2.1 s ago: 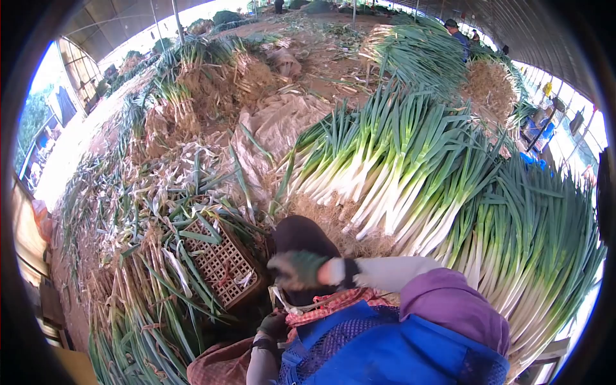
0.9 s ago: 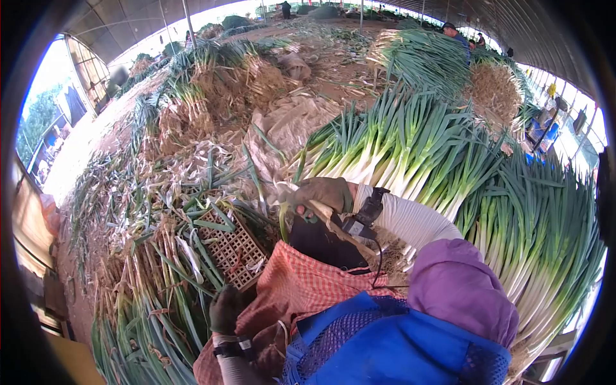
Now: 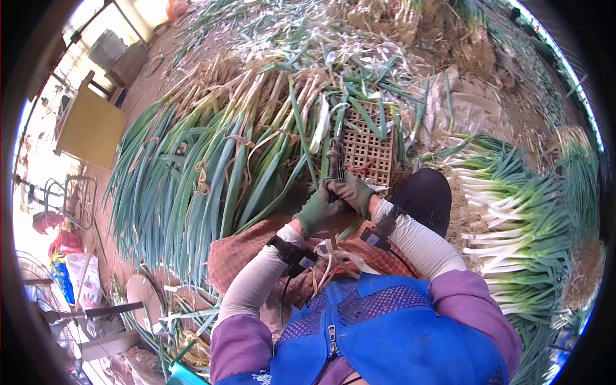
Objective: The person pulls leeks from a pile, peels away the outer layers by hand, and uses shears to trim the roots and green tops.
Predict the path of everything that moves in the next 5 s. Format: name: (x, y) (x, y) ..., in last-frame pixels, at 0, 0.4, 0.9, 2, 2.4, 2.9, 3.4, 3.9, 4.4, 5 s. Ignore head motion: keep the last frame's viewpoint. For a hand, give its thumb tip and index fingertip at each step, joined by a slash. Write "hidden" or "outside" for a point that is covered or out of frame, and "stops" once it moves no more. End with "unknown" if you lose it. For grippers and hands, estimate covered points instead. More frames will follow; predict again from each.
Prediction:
metal air gun tool with hose: (336, 166) (342, 172) (346, 177) (336, 185) (352, 179) (355, 182) (351, 134) (348, 140) (349, 123) (357, 162)
leek: hidden hidden (302, 133) (309, 148) (324, 146) (326, 150) (324, 148) (322, 147) (318, 142) (314, 135)
left hand: (345, 198)/(340, 187) (313, 186)/(302, 167) (315, 193)/(307, 185) (311, 195)/(304, 209) (340, 211)/(334, 210) (339, 221)/(335, 220) (336, 226)/(334, 224) (335, 226)/(335, 223) (333, 219)/(336, 219) (283, 185)/(268, 175)
right hand: (326, 192)/(333, 178) (339, 187)/(351, 175) (343, 193)/(352, 183) (340, 210)/(352, 195) (352, 201)/(365, 186) (358, 206)/(370, 193) (351, 153)/(366, 143) (349, 161)/(359, 144) (348, 141)/(362, 136) (359, 180)/(370, 169)

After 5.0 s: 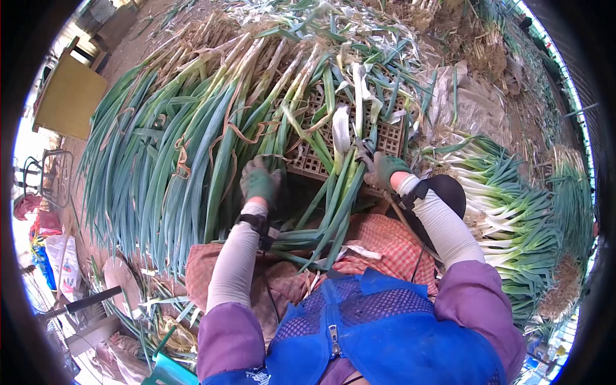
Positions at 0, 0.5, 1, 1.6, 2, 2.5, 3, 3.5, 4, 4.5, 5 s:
metal air gun tool with hose: (366, 154) (345, 164) (357, 164) (344, 154) (343, 108) (355, 188) (334, 145) (347, 143) (347, 185) (328, 111) (322, 115)
leek: (287, 120) (288, 123) (330, 132) (329, 137) (332, 134) (326, 143) (344, 130) (338, 128) stops
leek: hidden hidden (303, 129) (303, 129) (303, 129) (303, 129) (303, 129) (302, 135) (321, 146) (324, 142) (328, 151)
left hand: (277, 172)/(260, 159) (303, 181)/(295, 169) (335, 190)/(321, 177) (333, 205)/(331, 205) (335, 208)/(333, 207) (319, 184)/(330, 201) (339, 229)/(345, 220) (298, 178)/(289, 177) (333, 202)/(328, 205) (336, 210)/(332, 210) (339, 222)/(335, 221)
right hand: (367, 176)/(378, 164) (348, 195)/(358, 179) (355, 190)/(368, 180) (347, 178)/(359, 166) (340, 129)/(356, 123) (364, 216)/(372, 196) (345, 170)/(356, 153) (350, 171)/(365, 154) (353, 213)/(364, 197) (331, 133)/(345, 127) (329, 138)/(342, 130)

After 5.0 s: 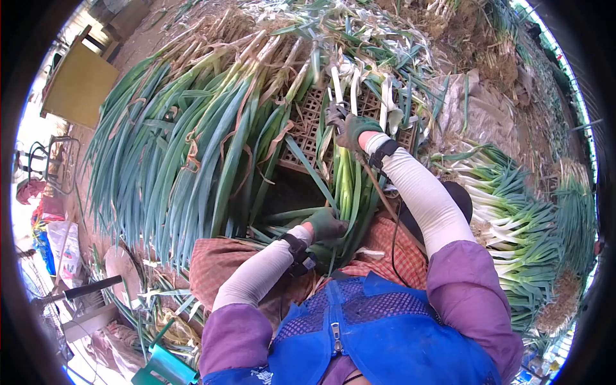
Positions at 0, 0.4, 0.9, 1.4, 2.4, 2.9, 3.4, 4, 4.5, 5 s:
metal air gun tool with hose: (336, 116) (367, 138) (358, 173) (349, 184) (345, 139) (347, 114) (343, 126) (363, 158) (359, 158) (356, 156)
leek: (344, 154) (352, 137) (352, 137) (352, 137) (352, 137) (352, 137) (352, 137) hidden hidden hidden
leek: (284, 109) (284, 109) (289, 118) (320, 137) (334, 146) (339, 146) (340, 147) (338, 131) stops
bunch of unpeeled leeks: hidden hidden hidden hidden hidden (240, 98) (240, 98) (240, 98) (237, 100) (255, 112)
left hand: (347, 224)/(343, 223) (278, 163)/(261, 148) (279, 173)/(264, 166) (323, 193)/(325, 194) (333, 219)/(332, 213) (333, 223)/(332, 215) (325, 221)/(320, 214) (275, 163)/(269, 153) (225, 144)/(206, 124) (270, 159)/(263, 146)
right hand: (342, 140)/(355, 133) (366, 159)/(365, 141) (360, 199)/(374, 186) (353, 210)/(366, 196) (348, 161)/(362, 151) (349, 133)/(365, 126) (353, 149)/(358, 138) (362, 183)/(378, 165) (359, 182)/(374, 168) (356, 180)/(371, 166)

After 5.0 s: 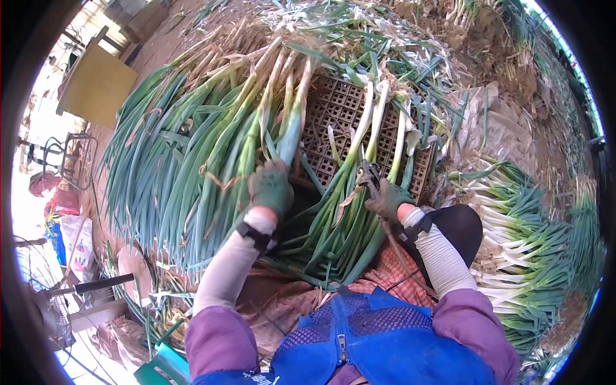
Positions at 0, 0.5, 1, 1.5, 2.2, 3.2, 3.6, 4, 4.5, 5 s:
metal air gun tool with hose: (371, 179) (368, 175) (349, 170) (349, 168) (347, 168) (391, 209) (396, 225) (388, 214) (395, 219) (407, 282)
bunch of unpeeled leeks: (270, 130) (271, 130) (267, 136) (278, 130) (295, 127) (324, 144) stops
leek: hidden hidden hidden hidden hidden hidden hidden (279, 143) (316, 200) (370, 217)
left hand: (283, 180)/(277, 167) (215, 141)/(197, 135) (248, 165)/(241, 157) (231, 111)/(224, 107) (284, 126)/(272, 126) (268, 172)/(255, 160) (263, 237)/(252, 229) (292, 171)/(276, 159) (274, 269)/(263, 244) (371, 249)/(363, 233)
right hand: (369, 204)/(385, 189) (364, 198)/(374, 186) (347, 193)/(352, 180) (348, 192)/(354, 176) (347, 195)/(353, 179) (389, 237)/(394, 222) (395, 256)/(401, 241) (385, 242)/(395, 225) (392, 246)/(396, 235) (406, 315)/(412, 293)

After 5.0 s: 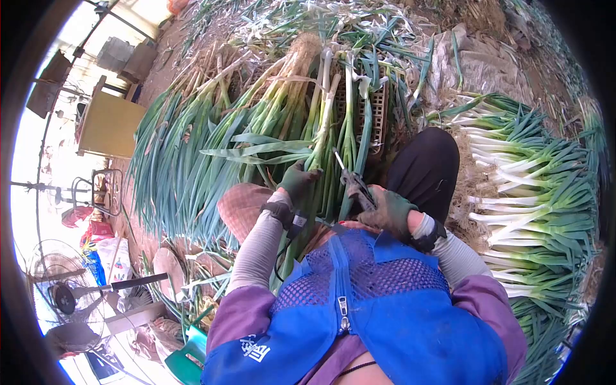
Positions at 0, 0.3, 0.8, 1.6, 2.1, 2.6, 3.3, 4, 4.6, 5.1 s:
metal air gun tool with hose: (355, 189) (347, 168) (338, 136) (335, 129) (337, 134) (337, 130) (356, 168) (357, 103) (341, 120) (312, 138)
leek: hidden hidden hidden hidden (243, 99) (244, 96) (332, 125) (335, 126) (334, 121) (334, 121)
left hand: (322, 170)/(319, 162) (322, 171)/(319, 162) (323, 175)/(314, 162) (314, 176)/(304, 171) (298, 148)/(292, 149) (250, 137)/(242, 132) (324, 151)/(320, 156) (317, 151)/(320, 154) (293, 140)/(283, 139) (271, 140)/(260, 126)
right hand: (361, 221)/(371, 204) (353, 196)/(364, 184) (339, 156)/(351, 151) (339, 150)/(351, 139) (342, 153)/(355, 141) (337, 150)/(352, 144) (357, 194)/(370, 184) (347, 121)/(361, 127) (338, 142)/(354, 134) (314, 159)/(329, 150)

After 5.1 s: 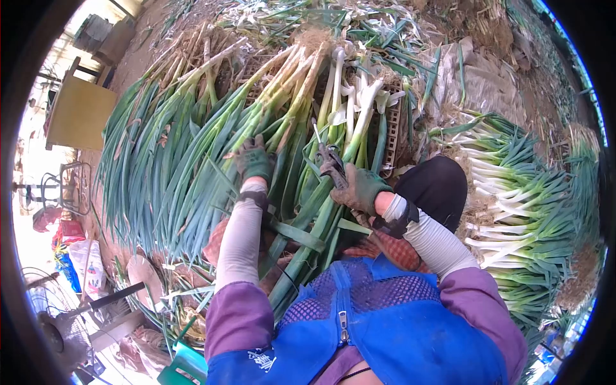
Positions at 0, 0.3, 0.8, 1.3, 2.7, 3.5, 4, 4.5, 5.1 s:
metal air gun tool with hose: (332, 167) (335, 166) (318, 157) (328, 157) (333, 98) (335, 126) (328, 157) (324, 168) (315, 146)
bunch of unpeeled leeks: (269, 112) (258, 109) (251, 108) stops
leek: (301, 120) (301, 120) (291, 110) (304, 126) (316, 121) (317, 114) stops
leek: hidden hidden hidden hidden (274, 100) (274, 107) (297, 125) (298, 121) (297, 128)
left hand: (273, 155)/(258, 136) (258, 141)/(243, 128) (298, 164)/(280, 149) (306, 153)/(291, 146) (318, 159)/(319, 162) (286, 144)/(268, 124) (300, 148)/(290, 138) (300, 139)/(287, 126) (304, 147)/(294, 139)
right hand: (335, 194)/(350, 181) (339, 194)/(354, 181) (324, 183)/(337, 170) (332, 181)/(346, 168) (334, 119)/(351, 111) (338, 147)/(353, 132) (335, 182)/(351, 170) (336, 194)/(349, 177) (324, 168)/(339, 157)

